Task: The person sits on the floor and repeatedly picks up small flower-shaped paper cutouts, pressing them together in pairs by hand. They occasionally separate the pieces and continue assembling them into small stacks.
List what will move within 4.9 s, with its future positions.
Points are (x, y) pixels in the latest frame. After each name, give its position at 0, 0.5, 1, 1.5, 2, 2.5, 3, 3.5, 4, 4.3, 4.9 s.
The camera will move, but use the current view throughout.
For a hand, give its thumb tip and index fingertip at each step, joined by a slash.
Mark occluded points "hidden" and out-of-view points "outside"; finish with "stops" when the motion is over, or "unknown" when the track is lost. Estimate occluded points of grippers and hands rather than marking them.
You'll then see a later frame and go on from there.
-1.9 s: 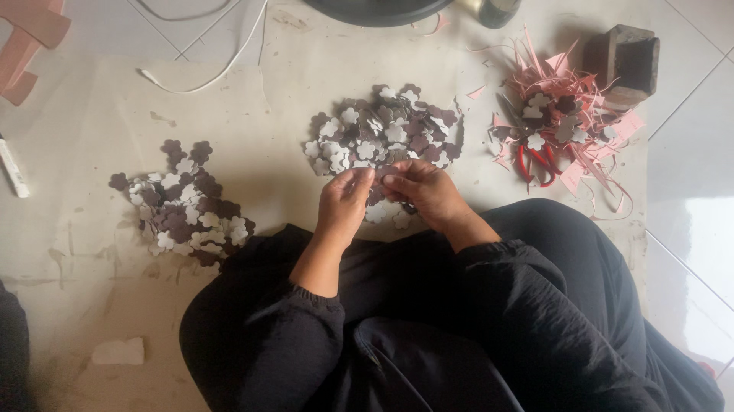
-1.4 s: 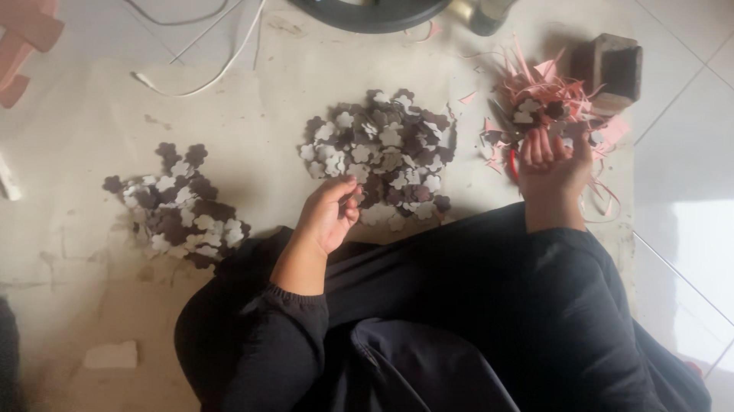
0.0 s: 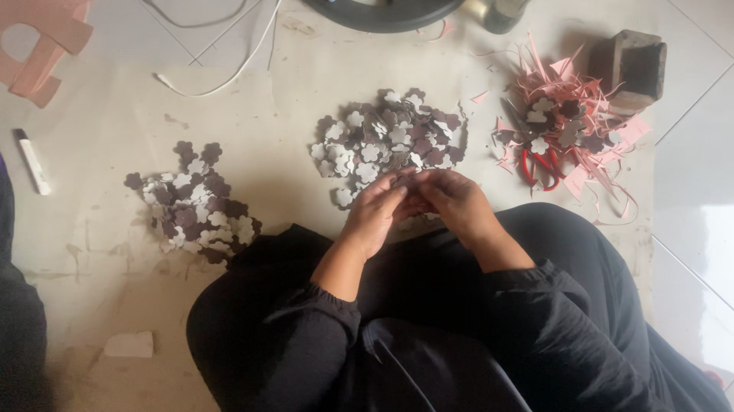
small stack of paper flowers: (406, 183) (392, 184) (384, 180) (381, 178) (377, 175) (378, 178) (369, 175) (380, 188) (373, 188) (376, 190) (382, 184)
left hand: (403, 187)/(415, 170) (384, 192)/(392, 167) (382, 190)/(387, 160) (365, 177)/(386, 165) (381, 184)/(378, 167) (359, 183)/(376, 166) (365, 183)/(371, 161) (387, 196)/(390, 176) (383, 196)/(387, 176) (384, 201)/(393, 175) (371, 182)/(385, 173)
right hand: (425, 182)/(415, 181) (405, 166)/(425, 150) (404, 173)/(425, 141) (388, 189)/(391, 177) (400, 172)/(397, 172) (411, 175)/(407, 165) (411, 172)/(402, 167) (399, 162)/(401, 164) (385, 183)/(390, 178) (382, 184)/(384, 181) (388, 183)/(388, 181)

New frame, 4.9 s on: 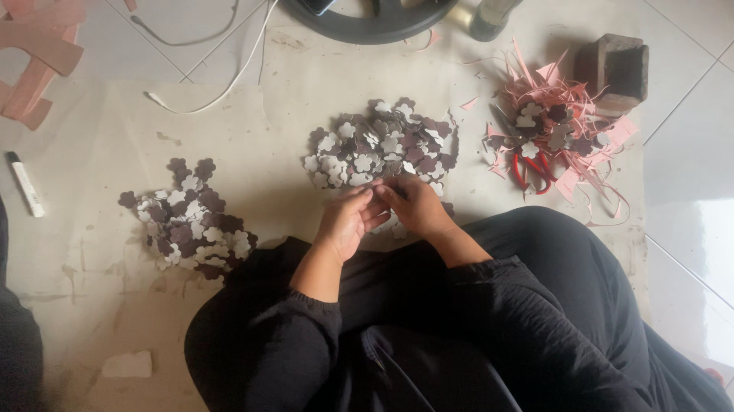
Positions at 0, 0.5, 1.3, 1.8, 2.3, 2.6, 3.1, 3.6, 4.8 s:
small stack of paper flowers: (377, 192) (375, 191) (371, 190) (369, 192) (371, 204) (371, 201) (274, 182) (174, 217) hidden
left hand: (366, 190)/(380, 181) (360, 185)/(377, 182) (361, 186)/(366, 181) (355, 182)/(366, 179) (360, 184)/(375, 186) (357, 184)/(375, 186) (276, 179)/(272, 165) (182, 208)/(166, 198) (364, 194)/(367, 184)
right hand: (383, 191)/(383, 188) (385, 179)/(387, 176) (392, 187)/(393, 170) (393, 192)/(381, 179) (374, 202)/(380, 187) (380, 199)/(387, 193) (379, 200)/(372, 188) (380, 190)/(371, 182) (392, 194)/(385, 179)

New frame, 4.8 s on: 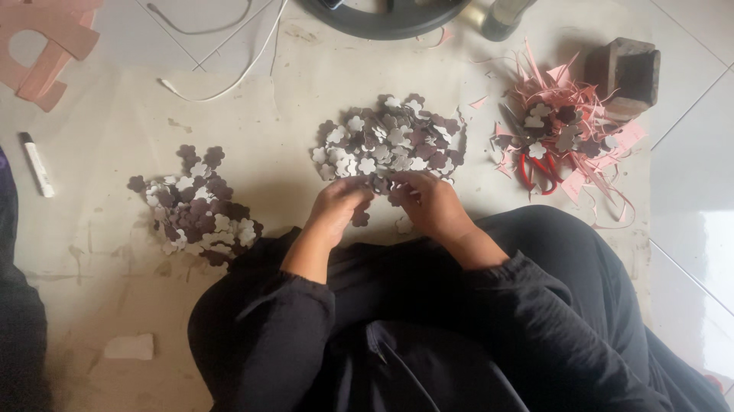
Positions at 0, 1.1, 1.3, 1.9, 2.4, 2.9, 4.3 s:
small stack of paper flowers: (374, 185) (378, 190) (378, 192) (375, 191) (321, 182) (355, 193) (374, 198)
left hand: (370, 189)/(372, 179) (379, 198)/(379, 185) (375, 200)/(375, 188) (363, 187)/(374, 182) (314, 172)/(317, 166) (342, 178)/(346, 171) (374, 187)/(377, 179)
right hand: (398, 190)/(391, 175) (392, 190)/(391, 180) (414, 174)/(402, 177) (372, 197)/(376, 183) (363, 237)/(348, 216) (368, 202)/(368, 195) (424, 171)/(432, 156)

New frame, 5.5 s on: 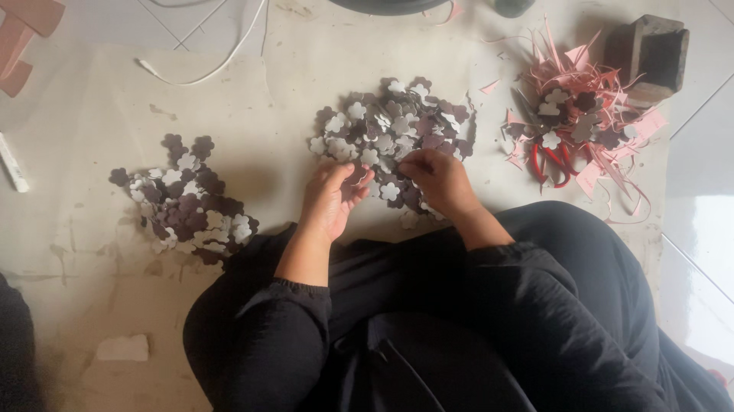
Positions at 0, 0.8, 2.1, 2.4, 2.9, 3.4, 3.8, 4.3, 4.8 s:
small stack of paper flowers: (357, 177) (374, 175) (373, 174) (230, 157) hidden hidden hidden hidden hidden
small stack of paper flowers: hidden hidden hidden (404, 163) (382, 177) (377, 182) (374, 183) (361, 183) (372, 177)
left hand: (351, 165)/(350, 163) (373, 175)/(375, 177) (370, 171)/(372, 162) (233, 151)/(219, 140) (350, 179)/(345, 167) (363, 183)/(371, 182) (353, 181)/(358, 177) (355, 177)/(354, 177) (377, 183)/(379, 176)
right hand: (404, 171)/(406, 165) (411, 157)/(409, 153) (400, 157)/(386, 164) (406, 161)/(400, 154) (390, 172)/(390, 163) (387, 186)/(386, 179) (387, 193)/(386, 188) (394, 176)/(381, 180) (380, 182)/(382, 175)

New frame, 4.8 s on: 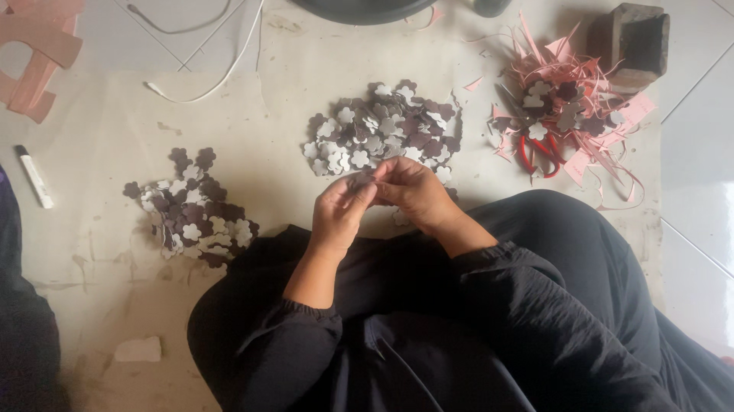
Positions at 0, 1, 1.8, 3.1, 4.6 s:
left hand: (372, 184)/(375, 178) (353, 172)/(367, 171) (387, 179)/(386, 178) (373, 184)/(377, 176) (288, 162)/(292, 166)
right hand: (375, 183)/(377, 176) (416, 142)/(419, 125) (432, 171)/(429, 163) (396, 158)/(390, 169) (402, 165)/(403, 145)

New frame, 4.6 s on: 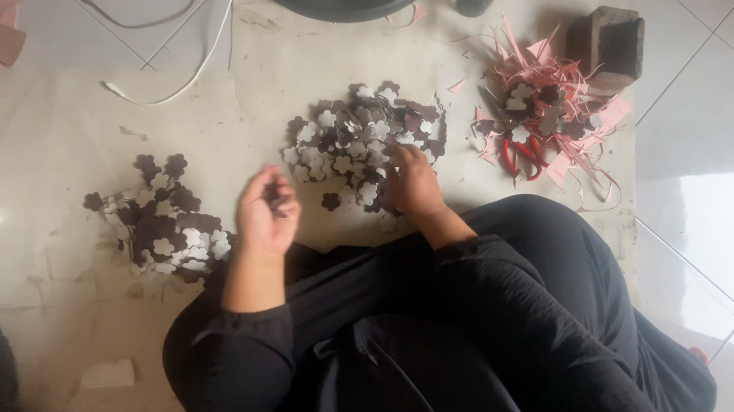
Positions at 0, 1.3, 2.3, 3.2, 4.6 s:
small stack of paper flowers: hidden (372, 190) (359, 176) (348, 184) (362, 180)
left hand: (266, 166)/(270, 170) (355, 173)/(370, 152) (359, 182)/(362, 159) (317, 164)/(356, 169) (370, 194)/(369, 164)
right hand: (385, 167)/(386, 147) (390, 210)/(381, 185) (385, 161)/(377, 168) (398, 156)/(393, 159) (373, 176)/(379, 178)

